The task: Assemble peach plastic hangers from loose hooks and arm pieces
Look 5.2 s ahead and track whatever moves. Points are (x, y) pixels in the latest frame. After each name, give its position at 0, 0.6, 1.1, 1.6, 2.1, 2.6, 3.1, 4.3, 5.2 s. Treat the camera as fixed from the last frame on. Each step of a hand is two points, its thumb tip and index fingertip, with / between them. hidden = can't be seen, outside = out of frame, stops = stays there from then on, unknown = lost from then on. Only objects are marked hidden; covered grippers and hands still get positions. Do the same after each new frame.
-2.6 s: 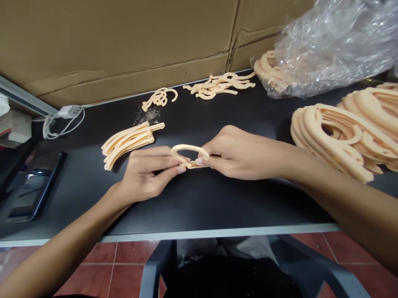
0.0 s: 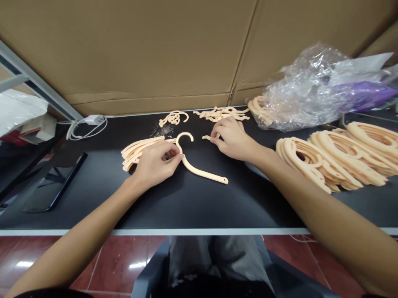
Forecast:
peach plastic hanger with hook: (183, 157) (182, 163) (170, 160) (165, 164) (164, 163) (163, 163) (163, 159) stops
small notched peach hanger end piece: (210, 138) (205, 136) (207, 132) (212, 133) (223, 158) (224, 162) (223, 166) (223, 169) (217, 171)
left hand: (181, 155)/(179, 157) (214, 179)/(217, 170) (204, 166)/(204, 168) (200, 166)/(201, 166) (199, 167)/(200, 167) (202, 167)/(200, 167) (205, 166)/(202, 172) (208, 169)/(206, 175) (206, 170)/(206, 176)
right hand: (212, 138)/(212, 141) (208, 135)/(204, 136) (212, 127)/(208, 131) (212, 133)/(222, 146) (218, 159)/(227, 168) (219, 161)/(236, 168) (219, 166)/(233, 173) (219, 167)/(234, 175) (224, 170)/(234, 179)

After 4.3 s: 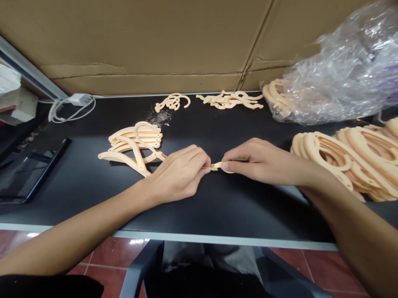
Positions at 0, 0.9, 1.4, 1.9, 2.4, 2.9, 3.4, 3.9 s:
peach plastic hanger with hook: (154, 153) (156, 152) (153, 152) (160, 119) (161, 96) (152, 106) (167, 111) (197, 135)
small notched peach hanger end piece: (226, 167) (218, 168) (217, 163) (237, 138) (239, 132) (221, 162) (111, 243) (100, 239)
left hand: (207, 167)/(205, 173) (205, 167)/(205, 174) (207, 163)/(206, 169) (199, 155)/(202, 155) (200, 142)/(196, 145) (169, 105)/(176, 122) (175, 119)/(182, 138) (208, 135)/(206, 158)
right hand: (221, 166)/(239, 175) (226, 168)/(237, 179) (221, 162)/(233, 171) (237, 139)/(234, 147) (235, 133)/(237, 147) (217, 149)/(220, 168) (238, 123)/(237, 111) (234, 122)/(244, 106)

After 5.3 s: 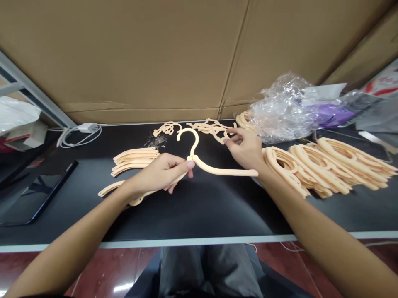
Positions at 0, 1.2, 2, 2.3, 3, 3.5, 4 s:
peach plastic hanger with hook: (192, 159) (185, 164) (180, 162) (175, 163) (160, 166) (165, 166) (164, 165)
small notched peach hanger end piece: (134, 201) hidden (119, 183) (119, 181) (99, 171) (103, 164) (106, 159)
small notched peach hanger end piece: (226, 135) (233, 134) (216, 142) (219, 137) (217, 165) (218, 171) (222, 173)
left hand: (196, 163)/(189, 181) (186, 167)/(170, 180) (202, 170)/(200, 165) (211, 169)/(210, 169) (196, 168)/(198, 171) (207, 174)/(201, 176) (204, 175)/(202, 177)
right hand: (225, 139)/(223, 133) (230, 125)/(222, 131) (207, 144)/(209, 146) (212, 137)/(213, 141) (215, 162)/(221, 170) (215, 168)/(220, 176) (216, 171)/(223, 179)

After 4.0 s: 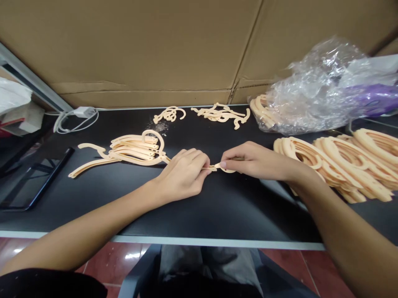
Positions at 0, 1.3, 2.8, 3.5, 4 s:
peach plastic hanger with hook: (162, 156) (165, 154) (155, 155) (156, 121) (163, 111)
small notched peach hanger end piece: (93, 149) (109, 154) (84, 161) (88, 152) (78, 148)
small notched peach hanger end piece: (228, 168) (217, 168) (227, 157) (237, 144) (241, 140)
left hand: (208, 169)/(205, 171) (210, 168)/(207, 173) (205, 159)/(202, 163) (209, 166)/(212, 165) (178, 114)/(190, 143)
right hand: (221, 166)/(229, 175) (225, 166)/(232, 176) (219, 161)/(217, 163) (223, 149)/(222, 150) (234, 142)/(233, 145)

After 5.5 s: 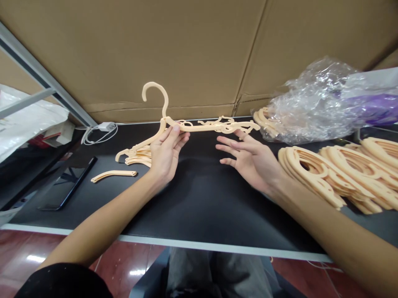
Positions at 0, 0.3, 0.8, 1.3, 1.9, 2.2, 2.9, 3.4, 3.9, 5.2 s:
peach plastic hanger with hook: (166, 122) (171, 123) (192, 129) (183, 125) (207, 107) (203, 116) (208, 113) (205, 117) (204, 116) (205, 158)
small notched peach hanger end piece: (123, 153) (121, 150) (118, 139) (124, 141) (140, 119) (156, 107) (179, 123) (172, 121) (168, 118) hidden
small notched peach hanger end piece: (239, 127) (249, 125) (233, 133) (218, 140) (235, 127) (232, 130) (236, 128) (235, 129) (234, 130) hidden
left hand: (181, 124)/(181, 126) (187, 128)/(186, 129) (203, 140)/(201, 138) (199, 134)/(197, 133) (161, 112)/(153, 114) (164, 111)/(162, 108) (166, 119)/(175, 129) (165, 119)/(169, 122) (169, 121)/(170, 121) (208, 146)/(208, 144)
right hand: (230, 145)/(234, 131) (223, 150)/(231, 125) (216, 167)/(206, 141) (218, 146)/(215, 144) (234, 134)/(236, 140) (233, 136)/(235, 141) (238, 134)/(242, 133) (236, 136)/(239, 136) (232, 140)/(236, 141) (222, 148)/(221, 145)

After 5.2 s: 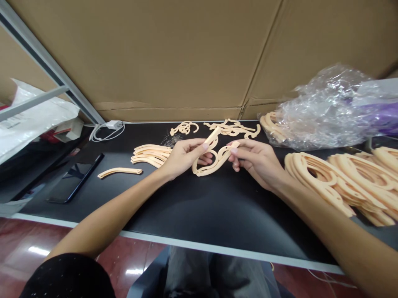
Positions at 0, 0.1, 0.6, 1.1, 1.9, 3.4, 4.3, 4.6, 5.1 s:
peach plastic hanger with hook: (210, 159) (209, 161) (207, 164) (206, 171) (209, 187) outside outside outside outside
left hand: (215, 148)/(215, 146) (218, 156)/(216, 150) (216, 157)/(213, 158) (215, 164)/(210, 166) (217, 179)/(213, 182) (219, 169)/(216, 173) (220, 170)/(216, 174) (221, 172)/(216, 175) (217, 187)/(219, 184)
right hand: (228, 150)/(227, 147) (226, 151)/(227, 150) (226, 154)/(227, 153) (226, 174)/(220, 142) (226, 202)/(218, 169) outside outside outside (224, 148)/(217, 146)

